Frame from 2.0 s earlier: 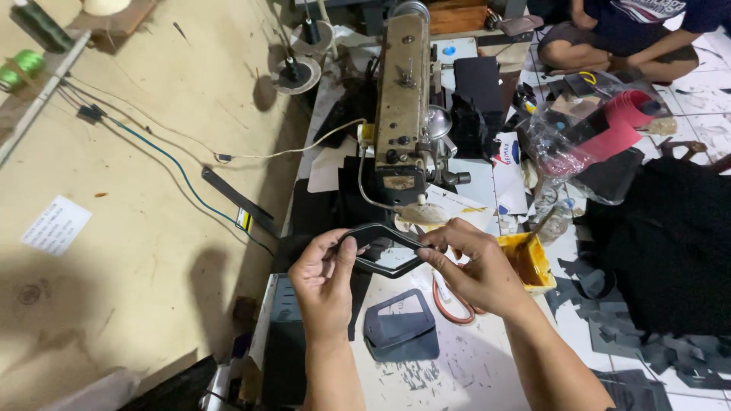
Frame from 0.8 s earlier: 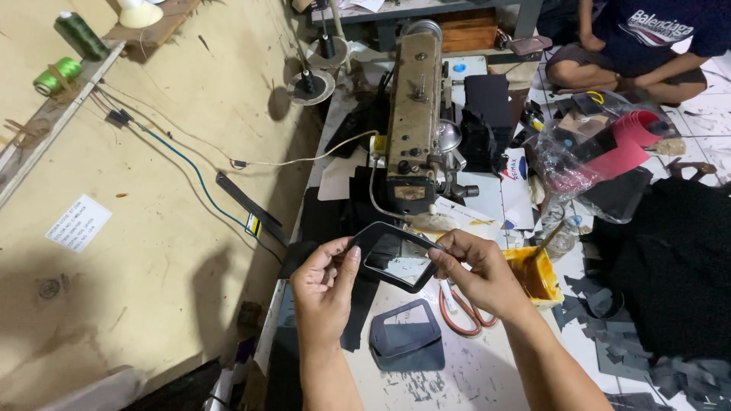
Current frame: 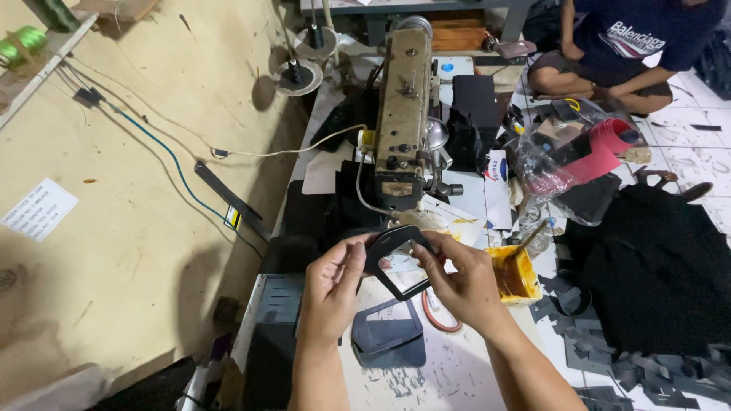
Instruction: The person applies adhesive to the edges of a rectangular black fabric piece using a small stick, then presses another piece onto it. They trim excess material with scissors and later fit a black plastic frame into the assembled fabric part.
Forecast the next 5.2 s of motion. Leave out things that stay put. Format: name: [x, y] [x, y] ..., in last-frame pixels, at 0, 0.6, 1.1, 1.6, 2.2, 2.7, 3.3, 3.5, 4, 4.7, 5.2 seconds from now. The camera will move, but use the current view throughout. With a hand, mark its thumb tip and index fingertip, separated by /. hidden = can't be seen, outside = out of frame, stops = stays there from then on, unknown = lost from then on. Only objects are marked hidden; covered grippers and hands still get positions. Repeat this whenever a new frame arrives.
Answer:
left hand: [362, 250]/[382, 241] [380, 265]/[387, 235] [386, 269]/[389, 233] [382, 265]/[384, 238] [375, 259]/[385, 240] [376, 259]/[384, 240] [371, 252]/[381, 237] [387, 260]/[389, 237] [385, 252]/[387, 235] [395, 257]/[390, 228] [398, 252]/[398, 231]
right hand: [417, 253]/[414, 238] [419, 251]/[417, 226] [421, 251]/[417, 229] [420, 248]/[419, 227] [421, 246]/[423, 225] [421, 247]/[422, 225] [421, 247]/[422, 221] [421, 248]/[422, 222] [419, 251]/[427, 217] [431, 241]/[430, 219] [436, 243]/[437, 224]

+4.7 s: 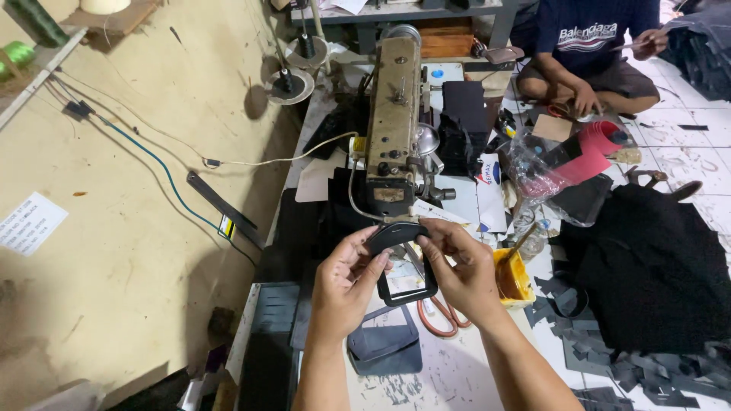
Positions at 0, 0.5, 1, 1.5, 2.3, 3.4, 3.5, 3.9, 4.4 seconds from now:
black window-cut frame piece: [402, 261] [404, 260] [432, 263] [471, 272] [478, 272] [477, 270] [476, 270] [451, 260] [455, 262]
left hand: [386, 260]/[380, 232] [389, 255]/[388, 235] [428, 259]/[430, 237] [473, 275]/[478, 251] [476, 273]/[477, 266] [467, 260]/[470, 259] [466, 258]/[469, 259] [434, 234]/[439, 237] [434, 239]/[435, 243]
right hand: [420, 243]/[419, 222] [426, 245]/[426, 226] [483, 236]/[460, 249] [525, 220]/[495, 242] [509, 225]/[493, 254] [493, 246]/[504, 274] [493, 243]/[503, 275] [478, 259]/[467, 243] [477, 248]/[464, 232]

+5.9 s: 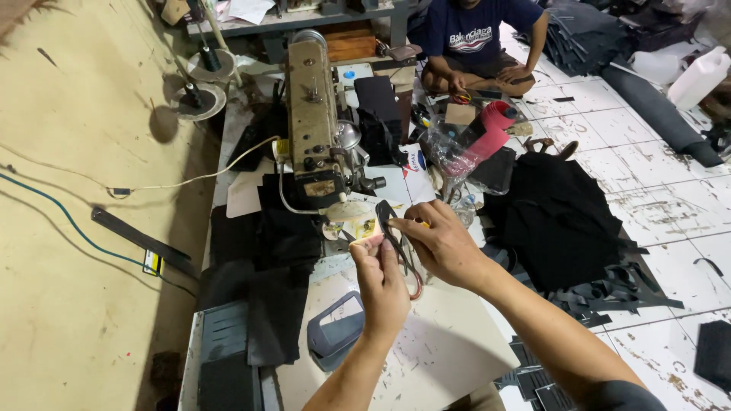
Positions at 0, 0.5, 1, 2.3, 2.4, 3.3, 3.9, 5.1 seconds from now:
black window-cut frame piece: [395, 237] [394, 239] [374, 249] [341, 255] [341, 252] [348, 259] [350, 277] [368, 350]
dark gray window-cut fabric piece: [336, 323] [336, 323] [336, 323] [336, 323] [336, 323] [336, 323] [336, 323] [342, 354]
left hand: [388, 246]/[386, 240] [384, 249]/[371, 244] [359, 242]/[343, 233] [327, 247]/[308, 230] [327, 247]/[308, 229] [327, 256]/[317, 243] [302, 309]/[293, 300] [355, 373]/[321, 357]
right hand: [409, 234]/[391, 222] [410, 226]/[395, 213] [390, 221]/[385, 210] [372, 232]/[356, 218] [372, 232]/[356, 216] [371, 234]/[365, 227] [362, 256]/[357, 256] [370, 328]/[360, 332]

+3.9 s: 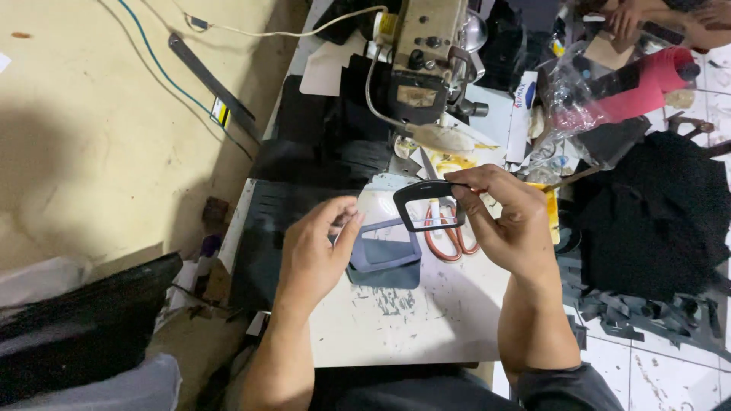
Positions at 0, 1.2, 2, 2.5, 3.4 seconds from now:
black window-cut frame piece: [429, 205] [415, 283] [404, 293] [408, 299] [397, 291]
dark gray window-cut fabric piece: [384, 244] [381, 260] [381, 286] [381, 298] [388, 298]
solid dark gray fabric piece: [388, 273] [388, 273] [388, 273] [388, 273] [394, 298]
left hand: [362, 215]/[355, 200] [376, 284]/[350, 257] [372, 285]/[377, 268] [368, 289]/[374, 271] [357, 257]/[368, 245]
right hand: [452, 189]/[449, 188] [427, 264]/[415, 264] [402, 270]/[397, 269] [409, 280]/[400, 279] [398, 263]/[391, 256]

